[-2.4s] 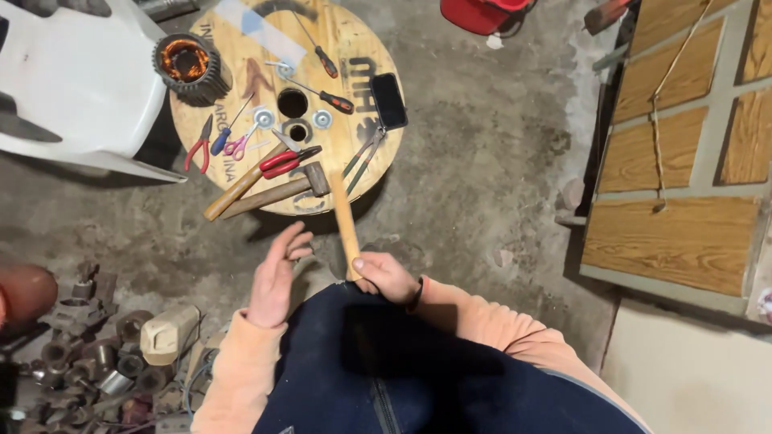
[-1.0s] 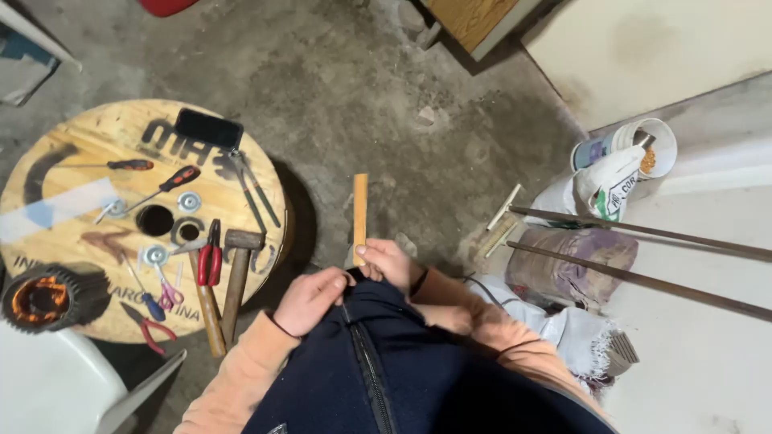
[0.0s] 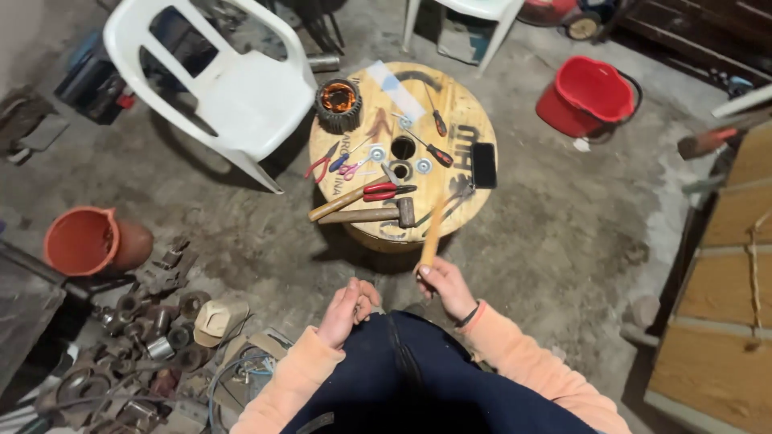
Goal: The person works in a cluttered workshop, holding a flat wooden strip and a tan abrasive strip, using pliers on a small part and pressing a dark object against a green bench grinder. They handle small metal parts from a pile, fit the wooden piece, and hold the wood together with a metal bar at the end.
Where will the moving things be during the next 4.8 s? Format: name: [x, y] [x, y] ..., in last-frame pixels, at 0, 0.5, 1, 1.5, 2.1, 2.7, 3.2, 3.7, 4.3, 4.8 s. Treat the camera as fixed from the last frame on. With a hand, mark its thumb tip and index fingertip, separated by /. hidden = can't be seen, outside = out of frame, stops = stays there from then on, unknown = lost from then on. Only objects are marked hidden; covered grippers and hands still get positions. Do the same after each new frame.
flat wooden strip: [432, 239] [512, 274] [578, 309] [485, 248] [569, 221] [586, 155] [433, 144] [205, 203] [41, 356] [133, 368]
left hand: [353, 278]/[375, 303] [417, 262]/[425, 293] [443, 262]/[429, 289] [441, 230]/[429, 255] [442, 214]/[440, 240] [435, 256]/[446, 276] [337, 271]/[357, 285] [260, 339]/[273, 336] [358, 374]/[366, 371] [343, 380]/[350, 377]
right hand: [424, 269]/[417, 272] [469, 307]/[462, 303] [508, 314]/[506, 303] [474, 287]/[488, 284] [572, 248]/[563, 246] [545, 195]/[540, 196] [432, 174]/[426, 178] [229, 239]/[242, 238] [55, 336]/[109, 325] [109, 326]/[152, 319]

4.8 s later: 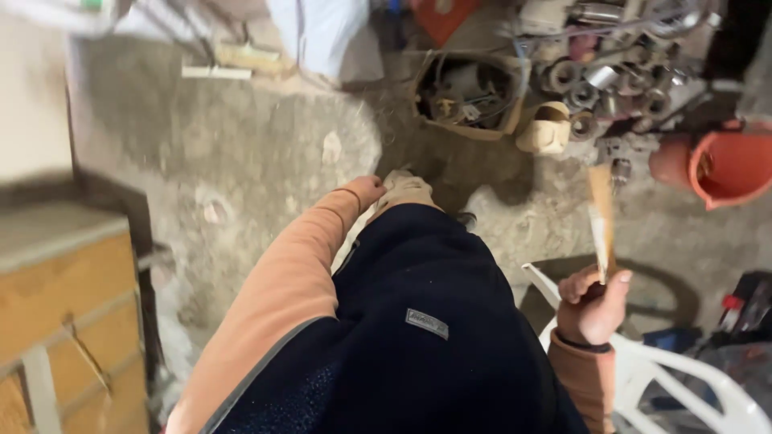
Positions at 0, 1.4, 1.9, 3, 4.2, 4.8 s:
flat wooden strip: [602, 223] [500, 346] [441, 370] outside outside [365, 392]
left hand: [386, 190]/[381, 187] [452, 181]/[450, 175] [438, 214]/[432, 206] [384, 252]/[388, 248] [419, 258]/[421, 252] [421, 264]/[425, 258]
right hand: [642, 285]/[597, 288] [485, 316]/[465, 302] [405, 350]/[415, 339] [309, 417]/[325, 415] [376, 407]/[385, 406] [356, 403]/[378, 412]

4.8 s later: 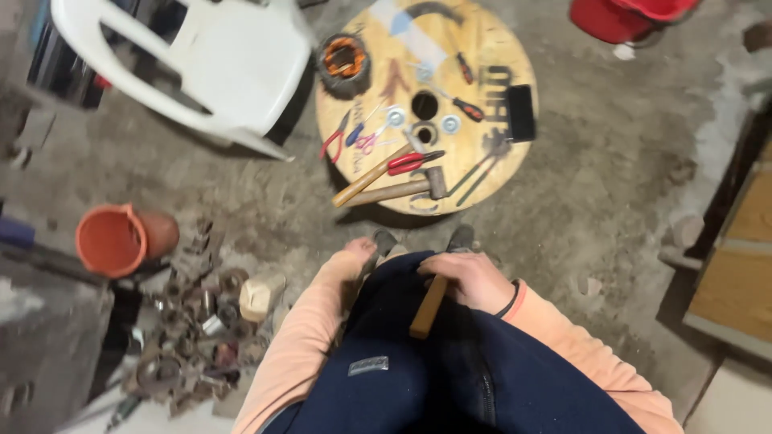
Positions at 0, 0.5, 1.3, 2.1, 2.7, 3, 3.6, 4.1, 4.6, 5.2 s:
flat wooden strip: [429, 304] [565, 310] [770, 218] outside outside outside outside outside outside outside
left hand: [378, 246]/[374, 246] [431, 234]/[426, 236] [564, 178]/[556, 176] [564, 49]/[553, 54] outside outside outside outside outside outside
right hand: [446, 283]/[425, 269] [558, 290]/[547, 275] [736, 211]/[729, 195] outside outside outside outside outside outside outside

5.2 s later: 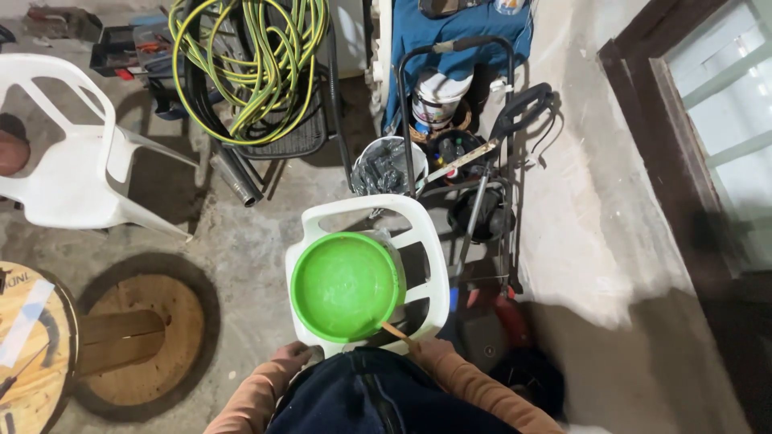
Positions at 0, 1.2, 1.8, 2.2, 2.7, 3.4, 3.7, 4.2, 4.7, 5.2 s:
flat wooden strip: [399, 334] [391, 335] [374, 346] [326, 374] [171, 411] outside outside outside outside outside
left hand: [313, 351]/[311, 349] [305, 367]/[304, 365] [294, 389]/[293, 385] [238, 413]/[240, 410] outside outside outside outside outside outside
right hand: [407, 348]/[408, 339] [404, 354]/[396, 343] [382, 360]/[395, 366] [329, 380]/[343, 386] [180, 413]/[198, 397] outside outside outside outside outside

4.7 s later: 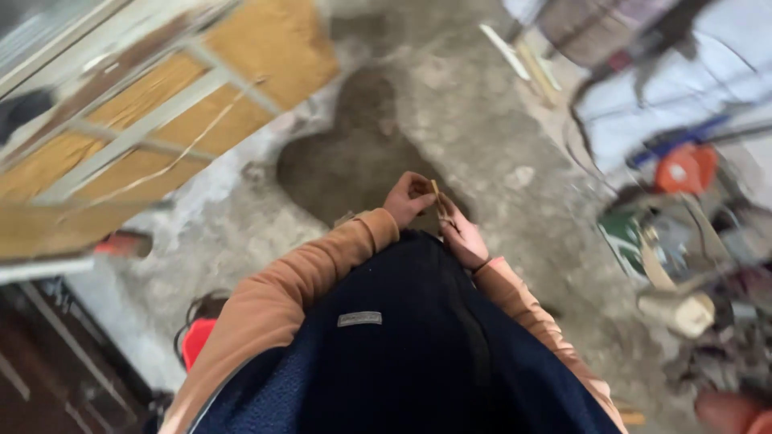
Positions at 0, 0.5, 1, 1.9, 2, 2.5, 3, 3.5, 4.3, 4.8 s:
flat wooden strip: [440, 203] [592, 204] [695, 270] outside outside outside outside outside outside outside
left hand: [433, 196]/[427, 186] [598, 187]/[600, 192] [718, 256]/[714, 259] outside outside outside unknown
right hand: [441, 224]/[441, 194] [593, 216]/[595, 200] [705, 274]/[702, 260] outside outside outside outside outside outside outside

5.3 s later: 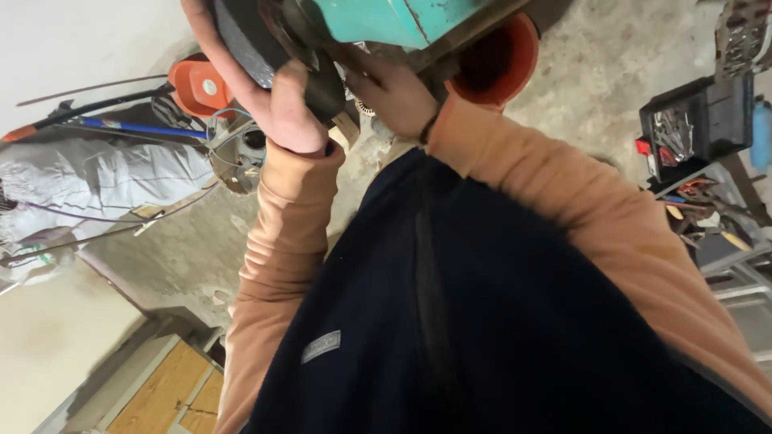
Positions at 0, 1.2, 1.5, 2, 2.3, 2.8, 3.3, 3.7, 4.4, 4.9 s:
flat wooden strip: [344, 58] [369, 106] [358, 77] [354, 75] [364, 94] [342, 54] [369, 102] [370, 99] [359, 87] [341, 43]
left hand: [294, 67]/[204, 9] [289, 62]/outside [291, 59]/outside [304, 68]/[212, 13] [301, 70]/[214, 13] [309, 70]/[221, 14] [304, 66]/[215, 8] [311, 72]/outside [309, 73]/[207, 5] [305, 68]/[199, 5]
right hand: [359, 94]/[344, 57] [371, 119]/[359, 86] [362, 104]/[347, 68] [352, 95]/[337, 57] [363, 110]/[345, 71] [356, 89]/[343, 59] [380, 117]/[362, 87] [373, 112]/[357, 73] [366, 105]/[356, 74] [354, 79]/[345, 68]

